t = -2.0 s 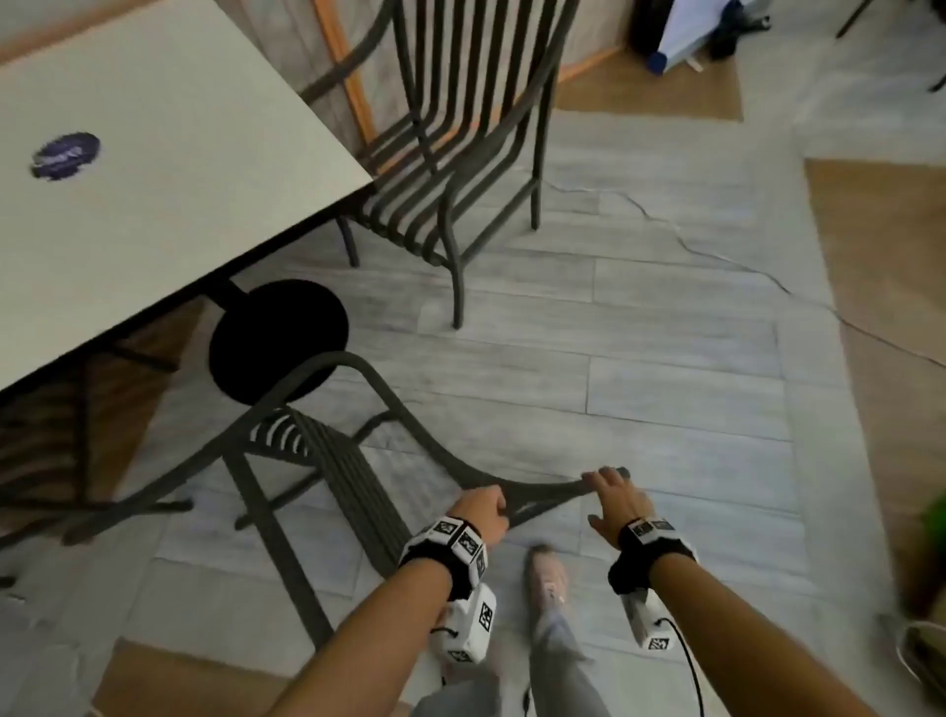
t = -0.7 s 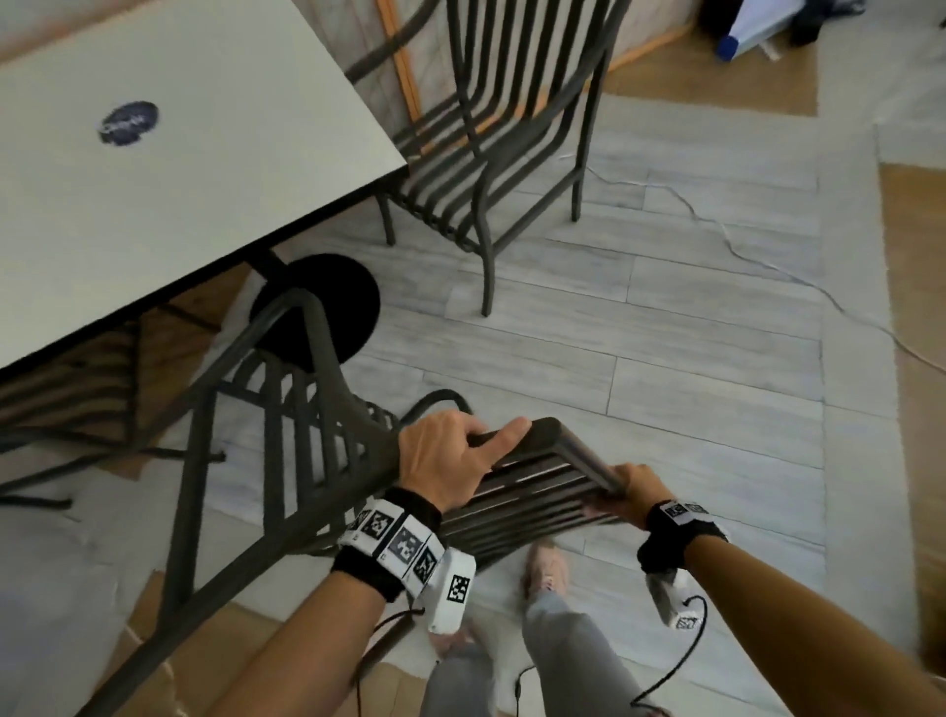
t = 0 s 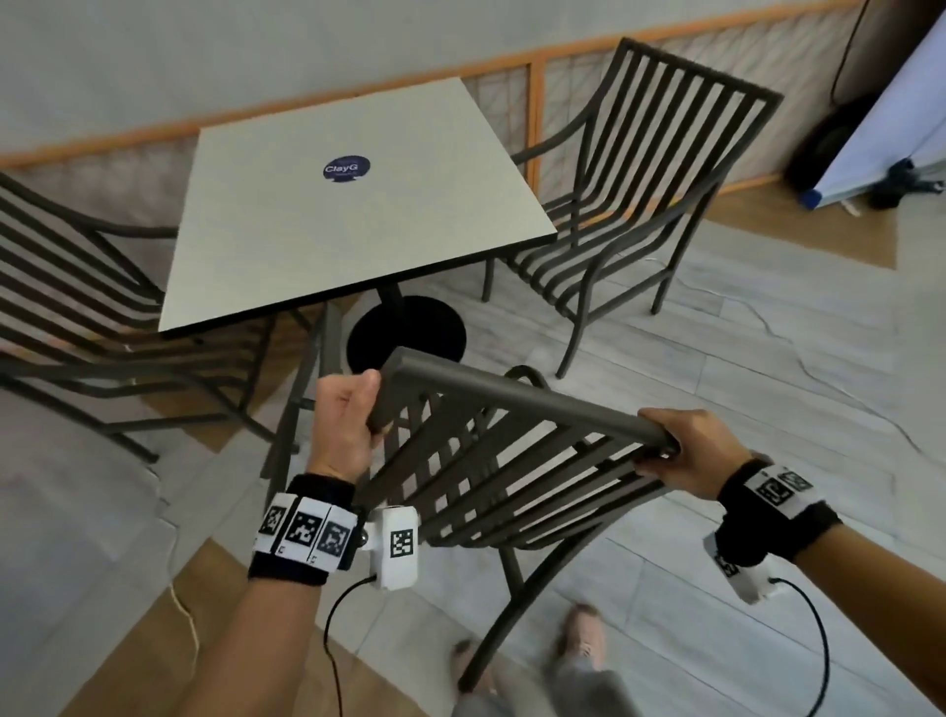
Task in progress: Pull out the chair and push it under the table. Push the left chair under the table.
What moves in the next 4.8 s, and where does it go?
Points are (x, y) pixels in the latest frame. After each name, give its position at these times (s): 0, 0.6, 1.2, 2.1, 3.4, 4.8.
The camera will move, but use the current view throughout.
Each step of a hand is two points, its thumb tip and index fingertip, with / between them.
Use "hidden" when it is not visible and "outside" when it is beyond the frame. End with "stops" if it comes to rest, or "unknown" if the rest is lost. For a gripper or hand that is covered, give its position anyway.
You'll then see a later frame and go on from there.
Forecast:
dark slatted metal armchair: (451, 473) (408, 470) (411, 470) (395, 428) (377, 368) (362, 381)
left hand: (383, 364)/(387, 421) (162, 497)/(225, 487) (209, 599)/(225, 563) (223, 535)/(238, 517) (211, 401)/(218, 410) (59, 368)/(67, 355)
right hand: (646, 471)/(643, 444) (505, 482)/(489, 468) (475, 546)/(447, 532) (469, 459)/(483, 452) (333, 381)/(348, 373) (154, 354)/(155, 340)

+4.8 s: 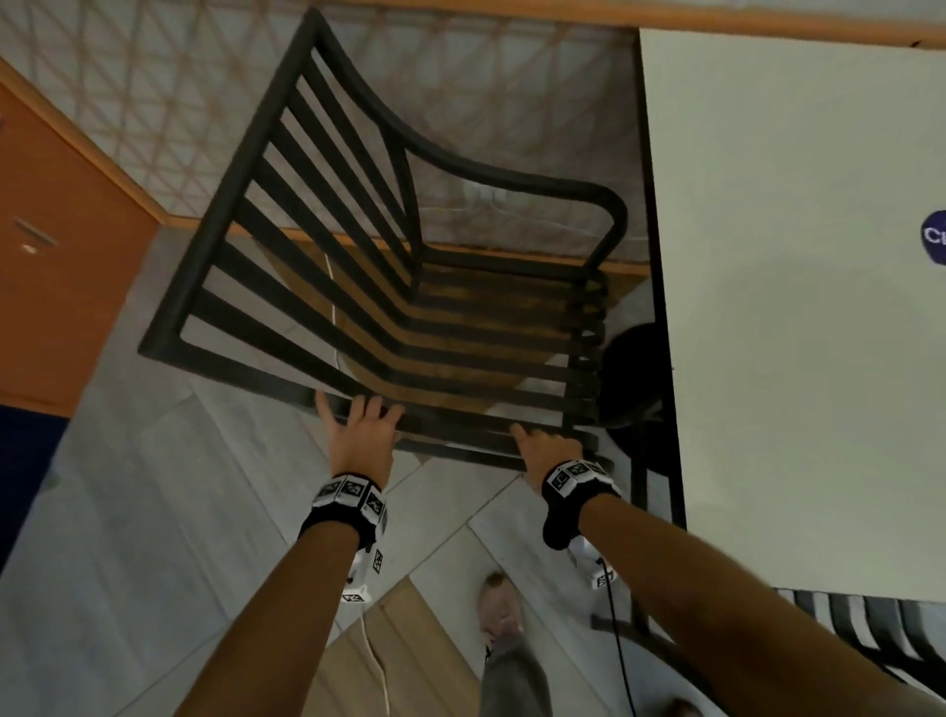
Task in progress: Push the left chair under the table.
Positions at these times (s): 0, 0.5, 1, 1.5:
dark slatted metal armchair: (399, 303) (419, 309) (421, 303) (461, 309)
left hand: (389, 446)/(397, 419) (420, 460)/(439, 439) (416, 446)/(436, 423) (483, 448)/(483, 406)
right hand: (527, 467)/(515, 426) (568, 458)/(560, 444) (564, 471)/(554, 431) (560, 463)/(546, 427)

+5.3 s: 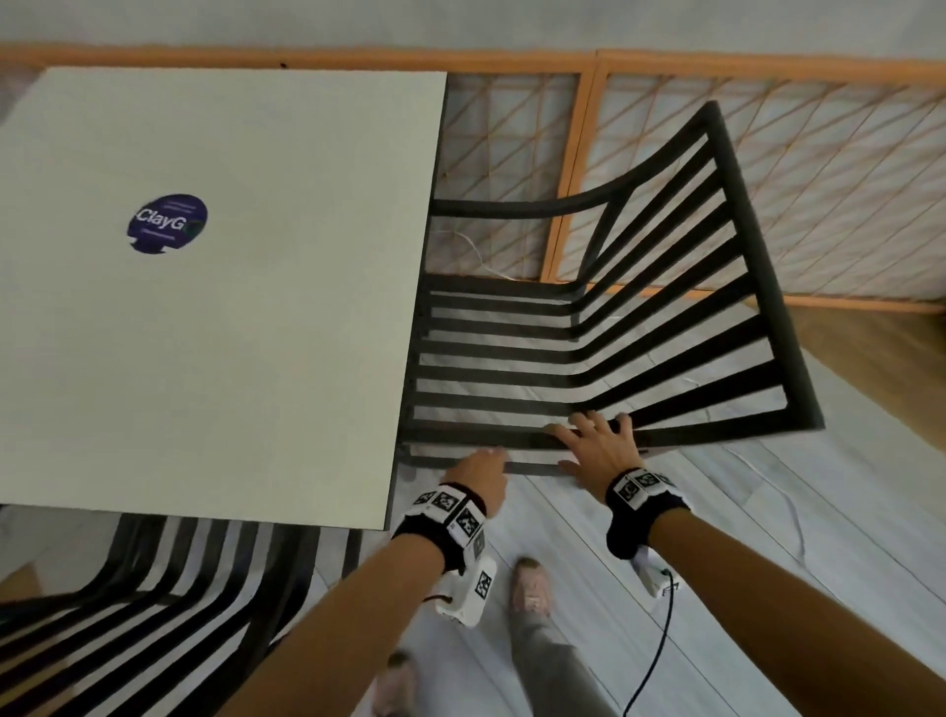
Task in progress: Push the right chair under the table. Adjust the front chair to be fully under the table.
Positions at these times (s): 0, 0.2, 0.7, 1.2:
dark slatted metal armchair: (170, 606) (170, 606) (170, 606) (77, 655)
left hand: (504, 478)/(505, 456) (491, 554)/(484, 562) outside outside
right hand: (559, 464)/(549, 422) (520, 511)/(509, 476) outside outside

